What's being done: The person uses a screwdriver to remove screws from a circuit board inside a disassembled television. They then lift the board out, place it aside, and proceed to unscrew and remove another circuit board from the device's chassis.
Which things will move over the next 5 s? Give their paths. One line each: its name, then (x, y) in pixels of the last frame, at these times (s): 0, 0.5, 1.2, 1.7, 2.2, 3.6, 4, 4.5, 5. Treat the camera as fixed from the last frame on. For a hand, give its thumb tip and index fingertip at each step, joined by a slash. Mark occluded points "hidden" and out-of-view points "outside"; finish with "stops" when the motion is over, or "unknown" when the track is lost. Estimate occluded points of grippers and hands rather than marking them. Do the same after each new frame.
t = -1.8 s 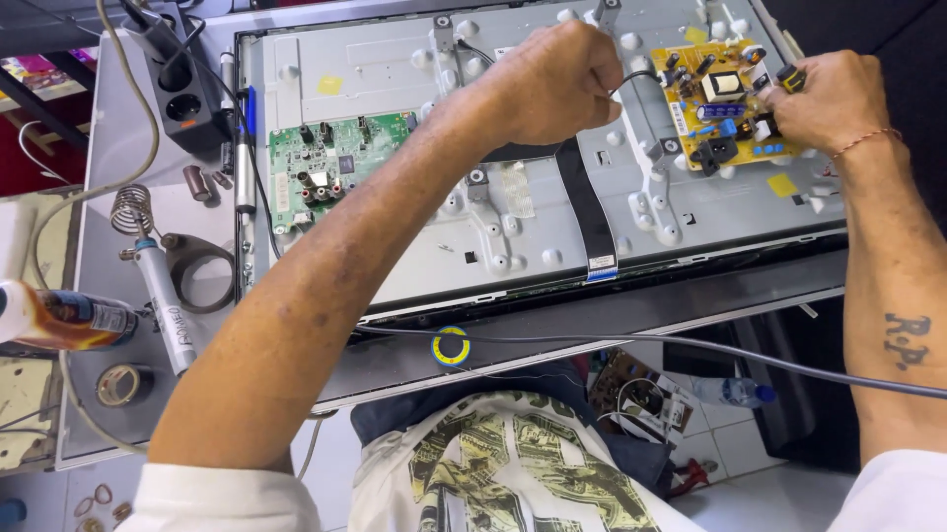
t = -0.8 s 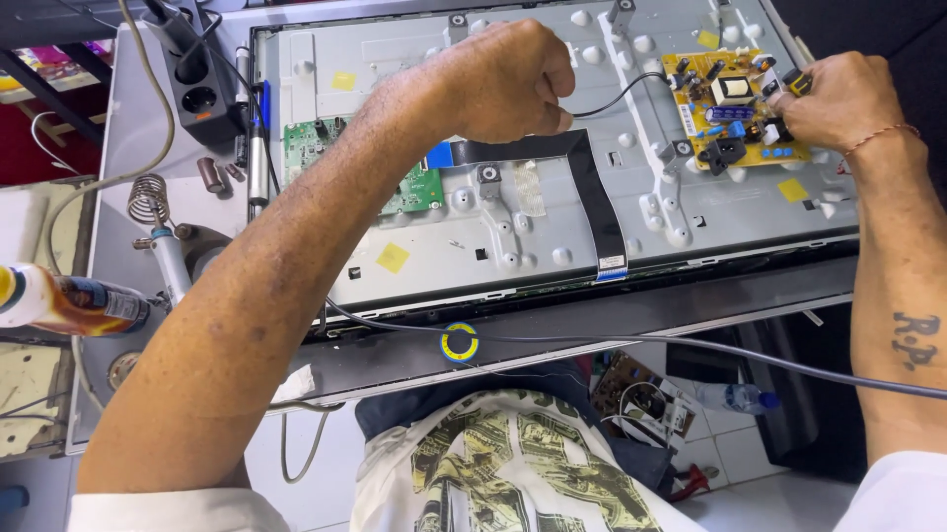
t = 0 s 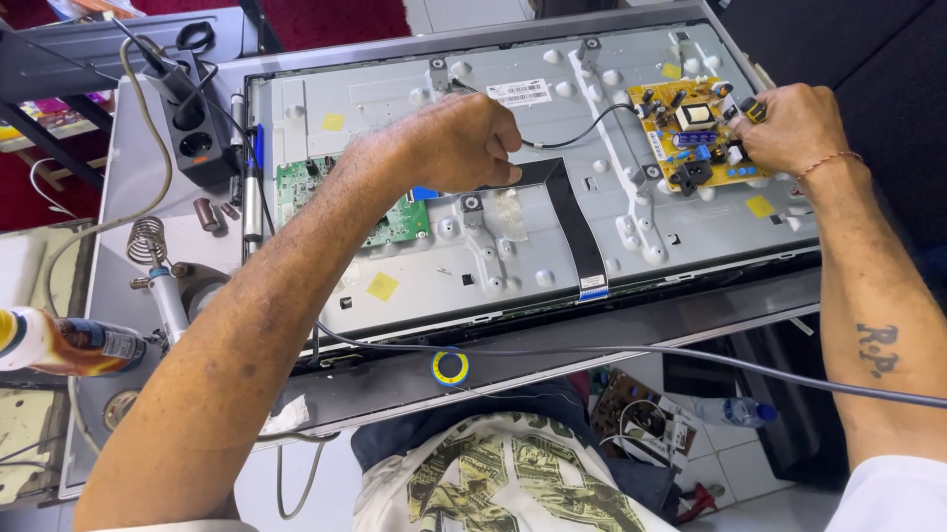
black and yellow screwdriver: (753, 109) (745, 111) (746, 115) (824, 74) (716, 27) (704, 39) (714, 39) (727, 53) (711, 63)
left hand: (515, 177)/(514, 152) (510, 194)/(508, 168) (514, 196)/(511, 169) (553, 167)/(542, 151) (622, 153)/(642, 133) (644, 171)/(648, 178) (694, 168)/(674, 161) (655, 183)/(663, 165) (652, 177)/(664, 166)
right hand: (730, 117)/(746, 119) (726, 119)/(738, 117) (723, 123)/(744, 108) (786, 80)/(787, 87) (689, 47)/(712, 54) (677, 63)/(693, 72) (683, 66)/(696, 68) (693, 74)/(694, 70) (697, 80)/(692, 74)

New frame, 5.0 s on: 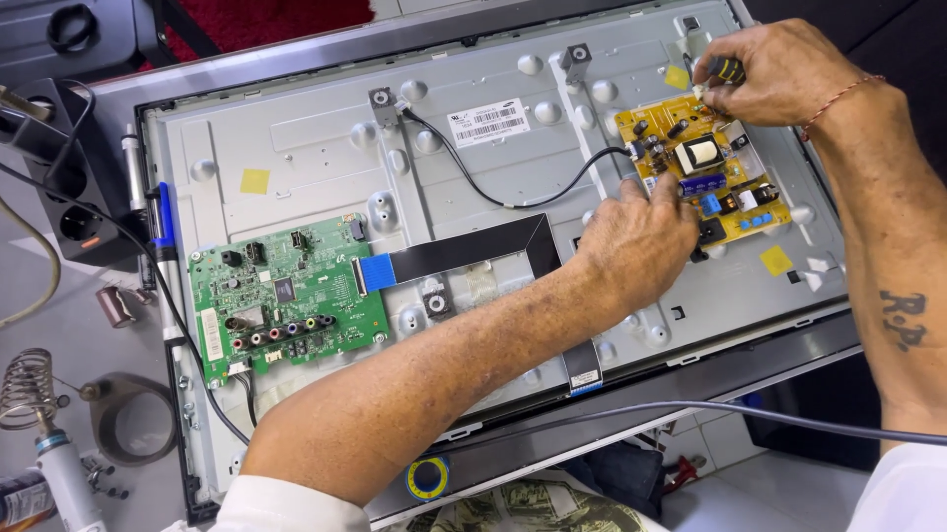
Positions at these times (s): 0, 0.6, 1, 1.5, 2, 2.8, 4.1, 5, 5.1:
black and yellow screwdriver: (727, 71) (728, 67) (730, 67) (726, 53) (720, 41) (747, 21) (725, 41) stops
right hand: (708, 93)/(701, 82) (712, 95)/(700, 85) (709, 96)/(705, 84) (706, 82)/(704, 86) (695, 80)/(712, 82) (711, 69)/(710, 50) (676, 77)/(709, 77) (688, 78)/(703, 73) (688, 77)/(706, 73)

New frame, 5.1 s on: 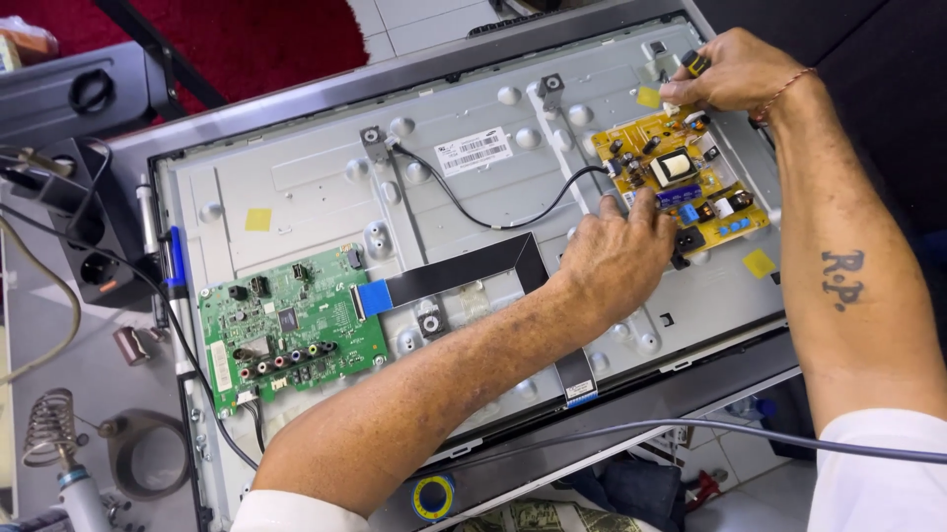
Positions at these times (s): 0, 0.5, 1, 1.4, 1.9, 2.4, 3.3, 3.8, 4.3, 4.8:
black and yellow screwdriver: (694, 64) (683, 65) (685, 64) (687, 63) (672, 68) (693, 72) (717, 87) (700, 86) (701, 81) (712, 83)
left hand: (639, 241)/(651, 219) (636, 242)/(647, 221) (633, 244)/(647, 220) (637, 242)/(649, 222) (637, 243)/(649, 223) (643, 243)/(652, 225) (653, 130)/(664, 110) (650, 162)/(641, 155) (645, 186)/(645, 172) (651, 176)/(647, 167)
right hand: (658, 98)/(675, 93) (657, 98)/(669, 98) (658, 97)/(672, 94) (659, 97)/(672, 96) (657, 102)/(673, 101) (659, 106)/(673, 105) (684, 115)/(676, 106) (680, 115)/(673, 110) (687, 121)/(673, 113) (690, 111)/(675, 101)

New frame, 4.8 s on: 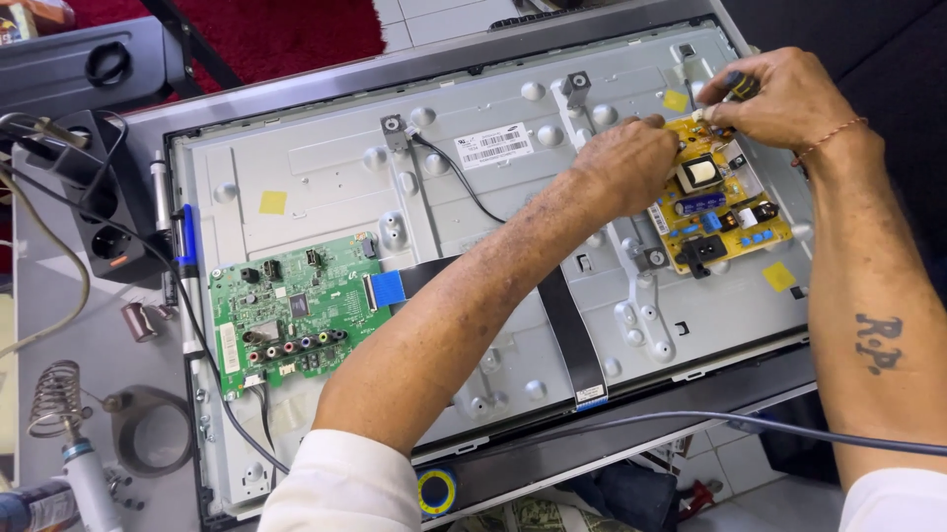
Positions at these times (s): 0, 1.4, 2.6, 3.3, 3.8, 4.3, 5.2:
black and yellow screwdriver: (740, 87) (443, 130) (416, 207) (421, 221) (417, 219) (410, 223) (409, 225)
thin black connector cable: (494, 219) (470, 232) (516, 222) (515, 232) stops
left hand: (671, 180)/(667, 170) (360, 146)/(374, 154) (321, 214)/(317, 186) (340, 275)/(336, 206) (348, 274)/(334, 211) (357, 261)/(333, 236) (364, 256)/(341, 230)
right hand: (715, 115)/(700, 104) (432, 148)/(455, 151) (390, 234)/(400, 229) (393, 237)/(398, 233) (391, 241)/(395, 234) stops

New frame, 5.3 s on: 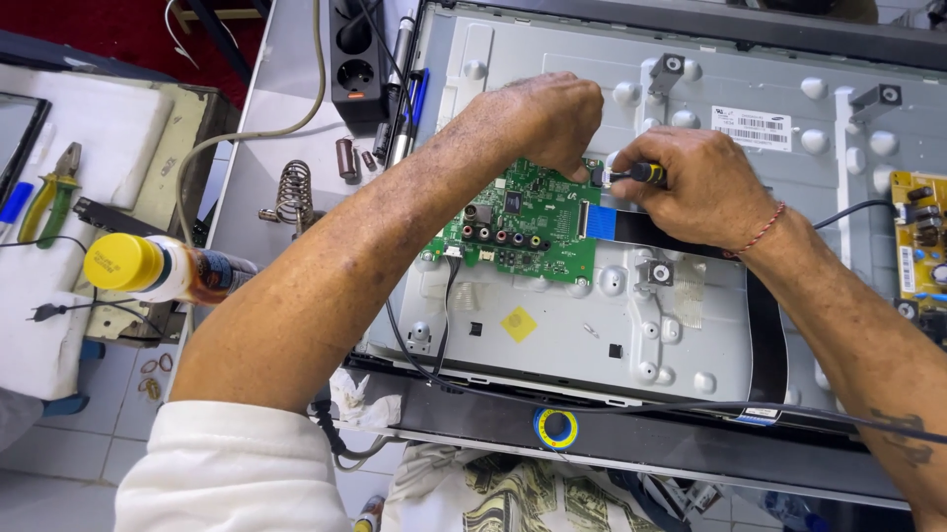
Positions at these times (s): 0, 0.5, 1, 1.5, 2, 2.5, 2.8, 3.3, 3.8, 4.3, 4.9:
black and yellow screwdriver: (648, 174) (645, 175) (647, 168) (638, 186) (639, 180) (637, 178) (636, 178) (674, 163) (702, 158) (669, 157) (731, 120)
thin black connector cable: (832, 219) (827, 221) (834, 215) (823, 222) (829, 218) (822, 224) (822, 224) (855, 205) (854, 207) (748, 222) (767, 220)
left hand: (584, 186)/(568, 154) (588, 188)/(566, 156) (587, 185)/(569, 159) (588, 186)/(564, 154) (587, 186)/(566, 152) (588, 186)/(561, 153) (588, 185)/(563, 154) (587, 188)/(565, 156) (589, 186)/(563, 155) (587, 185)/(566, 154) (654, 133)/(646, 142)
right hand: (612, 190)/(618, 176) (606, 186)/(615, 174) (605, 197)/(613, 171) (614, 187)/(625, 175) (609, 191)/(618, 173) (605, 189)/(620, 176) (609, 191)/(619, 172) (629, 194)/(634, 165) (639, 170)/(650, 161) (628, 188)/(642, 205) (669, 150)/(682, 166)

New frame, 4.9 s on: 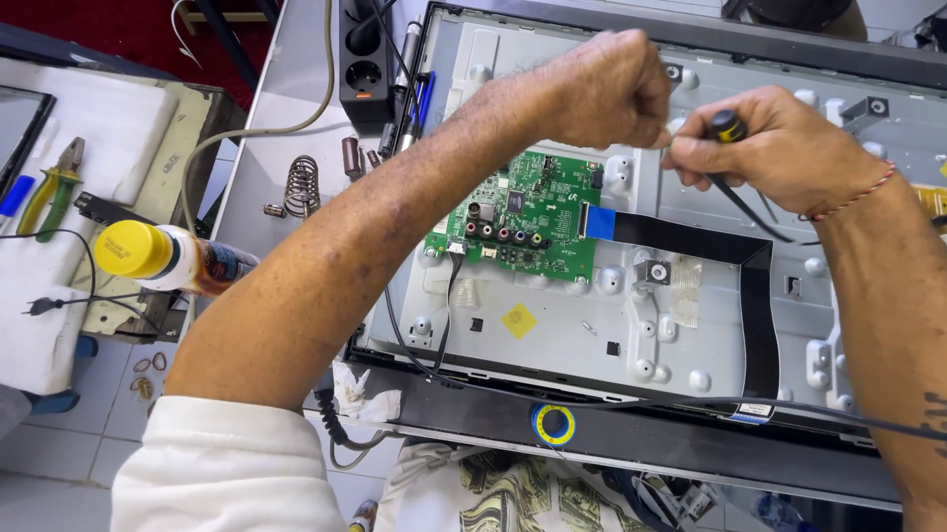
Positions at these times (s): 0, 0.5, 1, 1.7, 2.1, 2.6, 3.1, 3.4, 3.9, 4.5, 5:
black and yellow screwdriver: (728, 129) (725, 140) (671, 155) (658, 156) (654, 161) (647, 181) (652, 185) (650, 188) (643, 186) (648, 178) (733, 158)
thin black connector cable: (762, 225) (749, 243) (714, 229) (711, 228) (707, 228) (821, 226) (813, 229) (806, 232) (802, 232) (824, 224) (703, 224)
left hand: (654, 139)/(647, 147) (640, 168)/(642, 149) (582, 184)/(567, 170) (580, 200)/(563, 164) (584, 199)/(561, 169) (585, 197)/(563, 168) (587, 194)/(568, 168) (591, 194)/(566, 165) (592, 194)/(565, 160) (588, 191)/(566, 162) (598, 182)/(575, 167)
right hand: (668, 157)/(681, 172) (665, 168)/(673, 177) (630, 189)/(638, 197) (619, 187)/(633, 202) (615, 189)/(630, 207) (609, 200)/(624, 184) (609, 190)/(617, 183) (606, 188)/(617, 178) (602, 189)/(617, 179) (610, 193)/(612, 173) (669, 169)/(681, 148)

